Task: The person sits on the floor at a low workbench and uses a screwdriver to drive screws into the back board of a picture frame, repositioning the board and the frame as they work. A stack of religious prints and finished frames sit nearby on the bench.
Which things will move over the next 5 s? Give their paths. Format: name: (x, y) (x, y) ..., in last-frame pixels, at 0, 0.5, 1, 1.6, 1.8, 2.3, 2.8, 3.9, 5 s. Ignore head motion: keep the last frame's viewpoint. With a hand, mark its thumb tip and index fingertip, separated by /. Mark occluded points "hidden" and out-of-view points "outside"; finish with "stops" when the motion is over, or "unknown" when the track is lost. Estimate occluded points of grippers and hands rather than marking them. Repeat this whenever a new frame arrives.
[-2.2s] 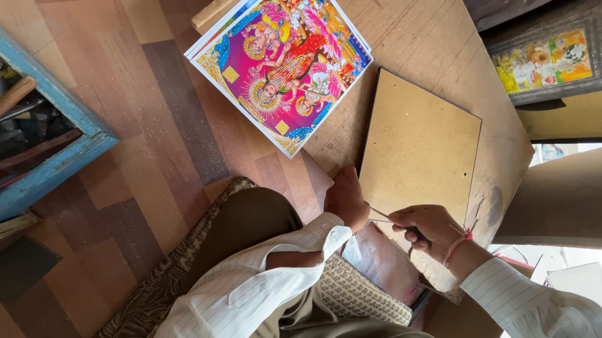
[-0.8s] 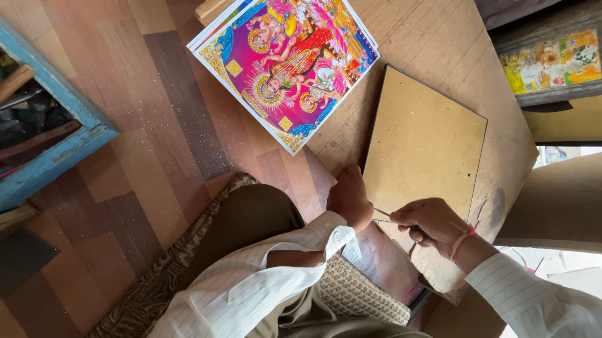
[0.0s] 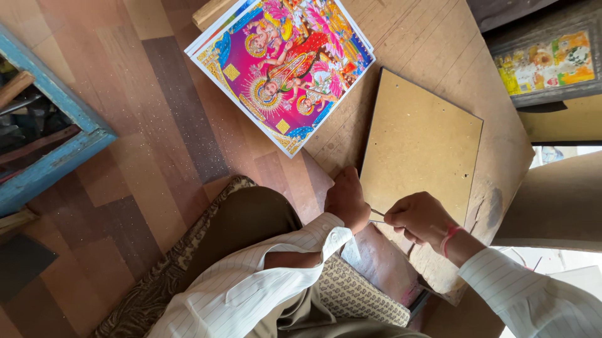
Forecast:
picture frame with brown back board: (420, 150) (421, 151) (421, 151) (422, 154) (422, 155) (404, 165) (394, 160) (395, 145) (397, 144)
black-handled screwdriver: (397, 222) (397, 222) (395, 220) (405, 242) (394, 248) (393, 254) (375, 272) (378, 251) (371, 239)
left hand: (359, 200)/(354, 179) (360, 202)/(355, 180) (358, 202)/(354, 180) (358, 193)/(352, 180) (363, 193)/(353, 177) (365, 221)/(358, 216) (361, 230)/(356, 233) (382, 217)/(386, 220) (377, 207)/(377, 208)
right hand: (391, 218)/(388, 222) (390, 220)/(391, 220) (384, 214)/(386, 218) (388, 223)/(385, 225) (390, 228)/(387, 231) (387, 233)/(388, 234) (371, 253)/(369, 251) (377, 238)/(372, 234) (372, 232)/(367, 229)

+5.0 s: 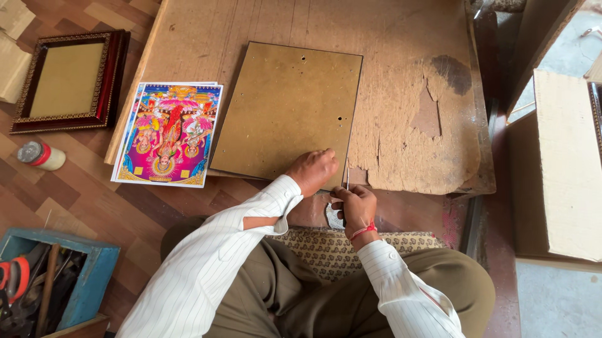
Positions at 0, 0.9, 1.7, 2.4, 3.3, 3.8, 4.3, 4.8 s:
black-handled screwdriver: (345, 194) (345, 195) (346, 197) (349, 195) (383, 192) (399, 190) (383, 196) (384, 188)
left hand: (326, 167)/(326, 168) (320, 162)/(321, 160) (319, 189)/(330, 172) (317, 187)/(330, 168) (331, 177)/(343, 170) (294, 172)/(292, 154) (294, 174)/(292, 154) (290, 176)/(291, 174)
right hand: (339, 188)/(336, 189) (340, 188)/(337, 190) (345, 201)/(343, 191) (347, 197)/(346, 184) (373, 195)/(380, 183) (392, 182)/(399, 171) (365, 174)/(366, 174) (370, 168)/(371, 167)

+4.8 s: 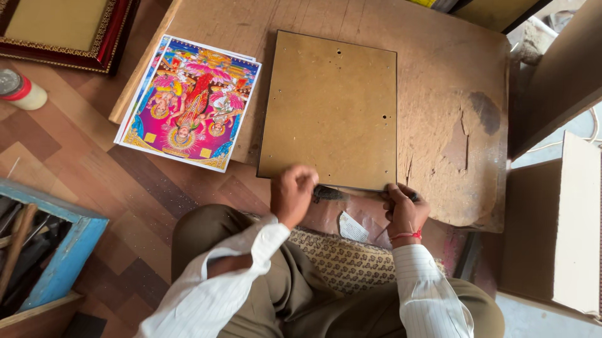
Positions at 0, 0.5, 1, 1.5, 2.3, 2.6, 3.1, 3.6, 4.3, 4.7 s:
black-handled screwdriver: (402, 208) (405, 200) (344, 209) (354, 209) (353, 217) (353, 217) (353, 218) (354, 217) (385, 195) (399, 194)
left hand: (314, 178)/(315, 176) (313, 199)/(315, 199) (319, 203)/(314, 196) (322, 194)/(326, 192) (320, 174)/(321, 172) (320, 174)/(321, 173) (321, 177)/(322, 174) (320, 174)/(320, 172) (324, 170)/(324, 170) (324, 178)/(323, 169)
right hand: (392, 186)/(392, 184) (392, 182)/(391, 181) (331, 206)/(333, 201) (341, 201)/(342, 180) (334, 205)/(340, 180) (334, 205)/(339, 180) (334, 205)/(339, 181) (334, 204)/(339, 181) (371, 190)/(374, 174) (383, 187)/(384, 189)

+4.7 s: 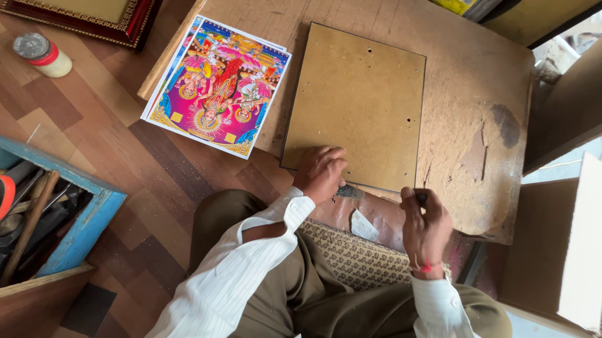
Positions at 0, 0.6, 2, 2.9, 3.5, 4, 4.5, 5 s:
picture frame with brown back board: (357, 107) (364, 120) stops
black-handled screwdriver: (420, 198) (407, 194) (408, 197) (413, 192) (409, 202) (408, 194) (402, 198) (404, 200)
left hand: (342, 175)/(342, 166) (369, 191)/(367, 190) (368, 184)/(369, 185) stops
right hand: (405, 190)/(405, 191) (388, 186)/(392, 185) (393, 193)/(395, 191) (393, 190)/(394, 188) (394, 190)/(393, 184) (387, 188)/(389, 187) stops

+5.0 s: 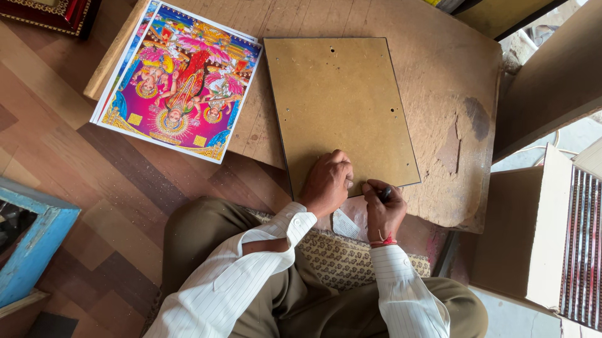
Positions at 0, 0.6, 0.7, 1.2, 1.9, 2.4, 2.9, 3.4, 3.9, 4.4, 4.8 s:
black-handled screwdriver: (383, 196) (383, 190) (383, 190) (380, 187) (417, 185) (392, 180) (387, 188) stops
right hand: (368, 185)/(370, 183) (363, 185)/(366, 185) (363, 184)/(366, 186) (361, 185)/(365, 185) (410, 180)/(415, 167) (390, 179)/(405, 158) (381, 186)/(403, 169) (390, 184)/(406, 163) (385, 184)/(407, 167) (384, 184)/(405, 168) (380, 184)/(397, 173)

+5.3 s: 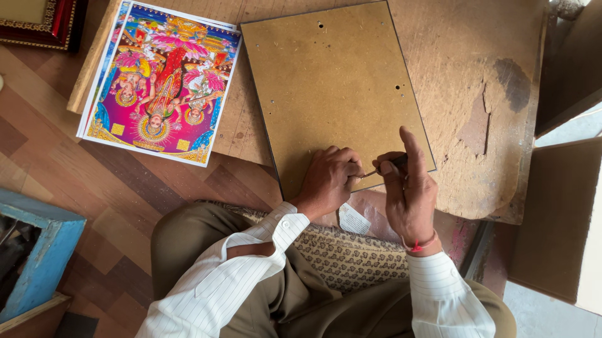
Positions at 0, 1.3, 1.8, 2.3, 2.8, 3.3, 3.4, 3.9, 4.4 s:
picture frame with brown back board: (337, 99) (336, 97) (335, 98) (338, 100) (339, 100) (342, 102) (342, 102) (344, 102) (352, 97)
black-handled screwdriver: (384, 168) (383, 158) (385, 157) (384, 160) (394, 176) (403, 171) (398, 168) (400, 173) (400, 182)
left hand: (354, 178)/(359, 180) (372, 178)/(368, 173) (371, 175)/(369, 170) (371, 179)/(368, 175) (376, 183)/(371, 178) (380, 180)/(377, 177) (379, 179)/(376, 175) (380, 179)/(378, 173) (366, 185)/(368, 186)
right hand: (389, 162)/(403, 130) (381, 156)/(392, 140) (387, 153)/(393, 135) (384, 158)/(393, 139) (384, 172)/(384, 161) (393, 170)/(406, 170) (390, 166)/(395, 158) (389, 176)/(397, 170) (402, 192)/(388, 181)

